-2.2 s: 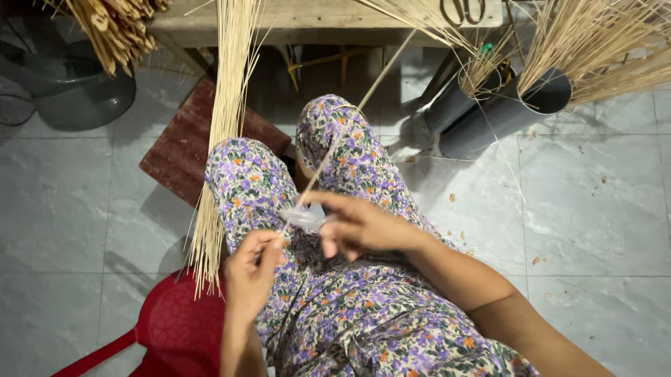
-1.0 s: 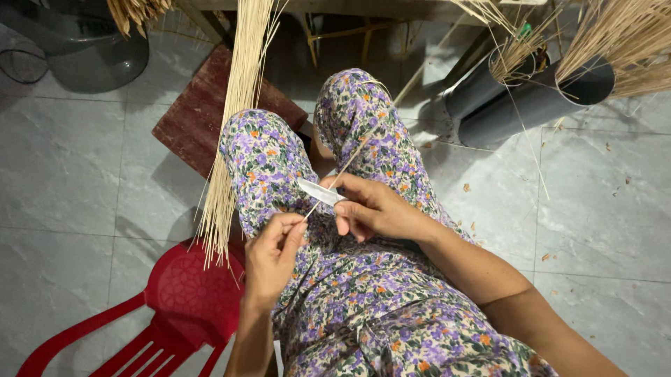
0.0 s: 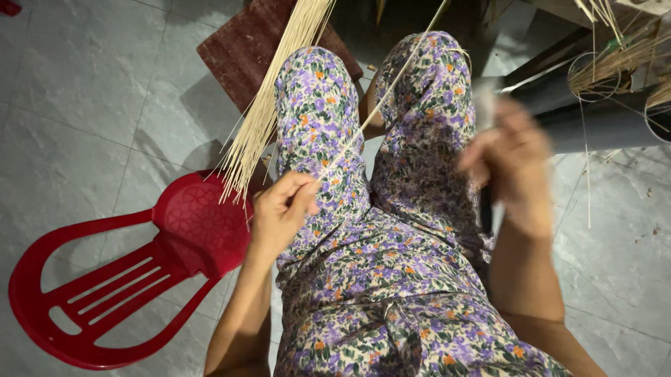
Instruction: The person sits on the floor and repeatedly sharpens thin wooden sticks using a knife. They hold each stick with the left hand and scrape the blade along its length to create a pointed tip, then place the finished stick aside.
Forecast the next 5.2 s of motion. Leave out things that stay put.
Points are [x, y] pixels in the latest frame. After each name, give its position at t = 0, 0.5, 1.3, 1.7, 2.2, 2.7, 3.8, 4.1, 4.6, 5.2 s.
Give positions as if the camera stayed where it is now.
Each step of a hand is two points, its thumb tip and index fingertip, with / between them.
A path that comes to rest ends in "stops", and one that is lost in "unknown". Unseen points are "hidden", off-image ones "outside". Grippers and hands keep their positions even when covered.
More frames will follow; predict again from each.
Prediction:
black-handled knife: [485, 157] [431, 149] [403, 173] [415, 156] [491, 133] [400, 176] [512, 129] [443, 154] [466, 132] [387, 171]
thin wooden stick: [380, 103] [402, 137] [411, 90] [394, 138] [422, 130] [416, 96] [368, 133] [385, 78] [424, 120] [409, 106]
left hand: [314, 185]/[317, 184] [320, 192]/[321, 194] [326, 184]/[330, 181] [323, 196]/[323, 198] [303, 200]/[305, 205] [321, 188]/[326, 194] [277, 200]/[282, 201] [295, 184]/[300, 185] [305, 194]/[307, 199] [332, 177]/[334, 182]
right hand: [485, 132]/[480, 105] [423, 147]/[414, 125] [403, 177]/[389, 147] [411, 153]/[399, 125] [490, 111]/[489, 89] [403, 177]/[387, 137] [518, 98]/[522, 80] [436, 145]/[427, 112] [465, 119]/[460, 99] [389, 173]/[373, 145]

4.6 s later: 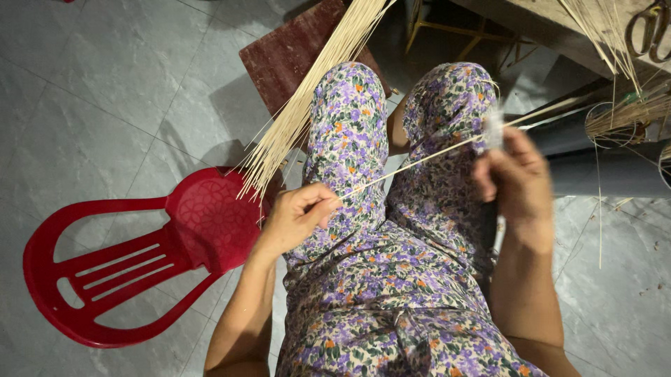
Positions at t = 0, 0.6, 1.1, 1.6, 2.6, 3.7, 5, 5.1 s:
black-handled knife: [494, 162] [416, 189] [523, 164] [419, 188] [459, 184] [450, 178] [488, 169] [498, 165]
thin wooden stick: [456, 147] [444, 132] [442, 155] [445, 136] [209, 84] [409, 167] [385, 180] [375, 180]
left hand: [336, 202]/[336, 207] [363, 189]/[364, 194] [328, 204]/[329, 208] [369, 189]/[367, 195] [277, 150]/[278, 144] [378, 184]/[384, 179] [359, 197]/[358, 196] [356, 196]/[359, 198]
right hand: [494, 150]/[491, 131] [418, 192]/[406, 164] [527, 143]/[526, 122] [423, 190]/[412, 162] [459, 180]/[444, 169] [447, 175]/[440, 138] [487, 149]/[480, 124] [497, 149]/[490, 122]

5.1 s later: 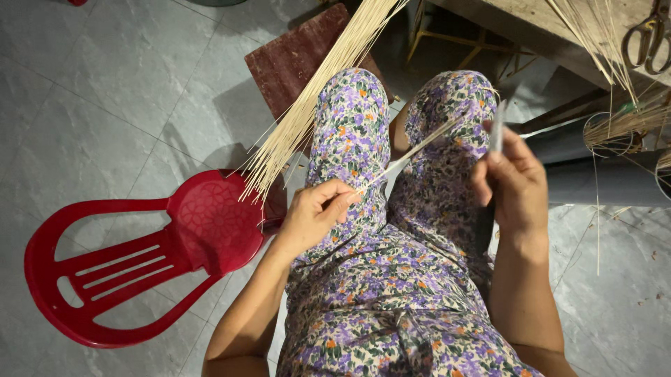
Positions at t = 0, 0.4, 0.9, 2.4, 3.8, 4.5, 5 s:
black-handled knife: [493, 168] [433, 185] [442, 178] [515, 169] [446, 198] [617, 91] [602, 33]
thin wooden stick: [372, 181] [394, 182] [389, 187] [373, 182] [382, 198] [598, 20] outside
left hand: [353, 196]/[356, 198] [377, 199]/[377, 189] [372, 199]/[376, 202] [351, 197]/[356, 202] [391, 201]/[390, 198] [390, 152]/[397, 142] [394, 144]/[399, 137]
right hand: [492, 152]/[485, 125] [428, 182]/[418, 161] [441, 175]/[432, 155] [513, 154]/[509, 125] [424, 192]/[429, 181] [618, 54]/[611, 64] [598, 4]/[600, 4]

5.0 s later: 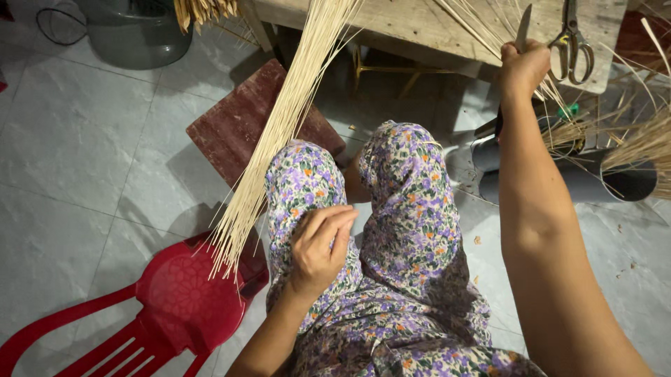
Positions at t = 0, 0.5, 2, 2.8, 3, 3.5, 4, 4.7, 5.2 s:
black-handled knife: [515, 63] [512, 42] [446, 179] [360, 243] [369, 242] [464, 199] [390, 230] [378, 245] [428, 225]
thin wooden stick: hidden hidden [251, 122] [354, 192] [347, 212] [333, 243] [354, 241] [352, 249] [336, 243]
left hand: [348, 219]/[350, 212] [272, 184]/[271, 177] [231, 149]/[229, 149] [327, 242]/[333, 245] [326, 253]/[330, 258] [312, 275]/[317, 279] [334, 266]/[338, 270] [338, 267]/[341, 271] [324, 264]/[327, 266]
right hand: [505, 38]/[507, 38] [502, 23]/[500, 27] [449, 154]/[427, 149] [355, 248]/[340, 220] [365, 241]/[348, 214] [458, 182]/[457, 150] [387, 232]/[370, 212] [375, 244]/[359, 227] [423, 221]/[409, 194]

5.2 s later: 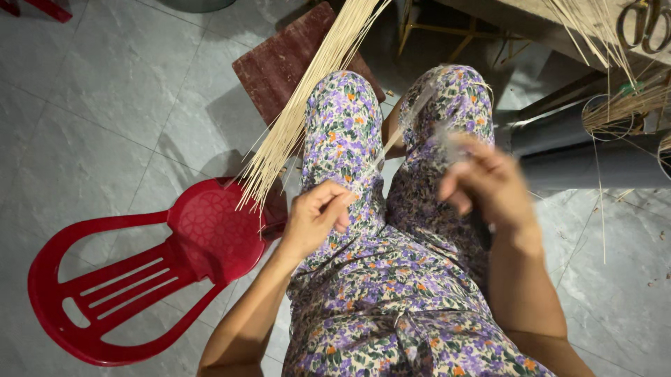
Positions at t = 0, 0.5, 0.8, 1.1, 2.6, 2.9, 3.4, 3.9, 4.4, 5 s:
black-handled knife: [461, 170] [442, 168] [494, 155] [421, 185] [500, 168] [412, 187] [495, 156] [411, 191] [453, 172] [411, 193]
thin wooden stick: [365, 180] [390, 179] [375, 182] [395, 176] [361, 179] [388, 178] [370, 191] [392, 178] [387, 190] [393, 180]
left hand: [350, 198]/[352, 201] [366, 197]/[364, 199] [359, 198]/[361, 200] [373, 195]/[372, 194] [342, 201]/[341, 205] [365, 200]/[362, 203] [346, 207]/[343, 212] [370, 197]/[368, 204] [363, 208]/[361, 211] [371, 195]/[374, 195]
right hand: [457, 164]/[446, 137] [439, 165]/[427, 146] [490, 143]/[482, 117] [416, 185]/[402, 165] [495, 146]/[492, 123] [410, 186]/[398, 166] [494, 141]/[486, 122] [407, 192]/[394, 176] [453, 166]/[441, 148] [414, 193]/[400, 168]

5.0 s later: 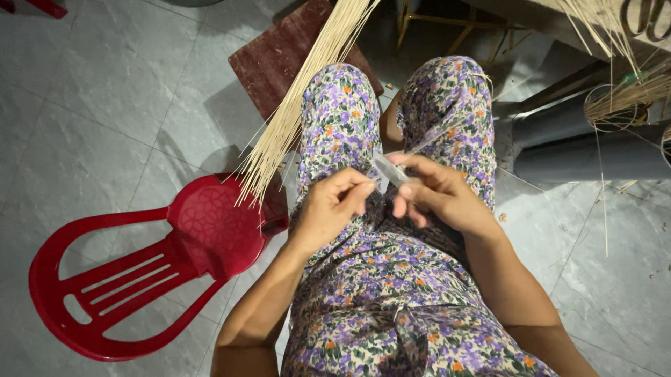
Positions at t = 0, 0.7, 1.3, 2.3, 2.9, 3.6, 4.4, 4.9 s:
black-handled knife: [407, 186] [415, 175] [434, 178] [401, 192] [407, 188] [425, 173] [407, 190] [461, 159]
thin wooden stick: [388, 173] [461, 116] [442, 148] [444, 131] [460, 103] [465, 119] [466, 94] [464, 129]
left hand: [366, 189]/[369, 188] [358, 188]/[359, 183] [355, 186]/[358, 177] [362, 178]/[360, 177] [362, 191]/[370, 193] [362, 193]/[361, 192] [364, 184]/[363, 182] [355, 195]/[351, 197]
right hand: [409, 186]/[395, 161] [416, 173]/[404, 153] [434, 178]/[425, 148] [399, 198]/[383, 168] [403, 190]/[387, 166] [425, 171]/[413, 151] [404, 200]/[389, 164] [462, 153]/[454, 133]

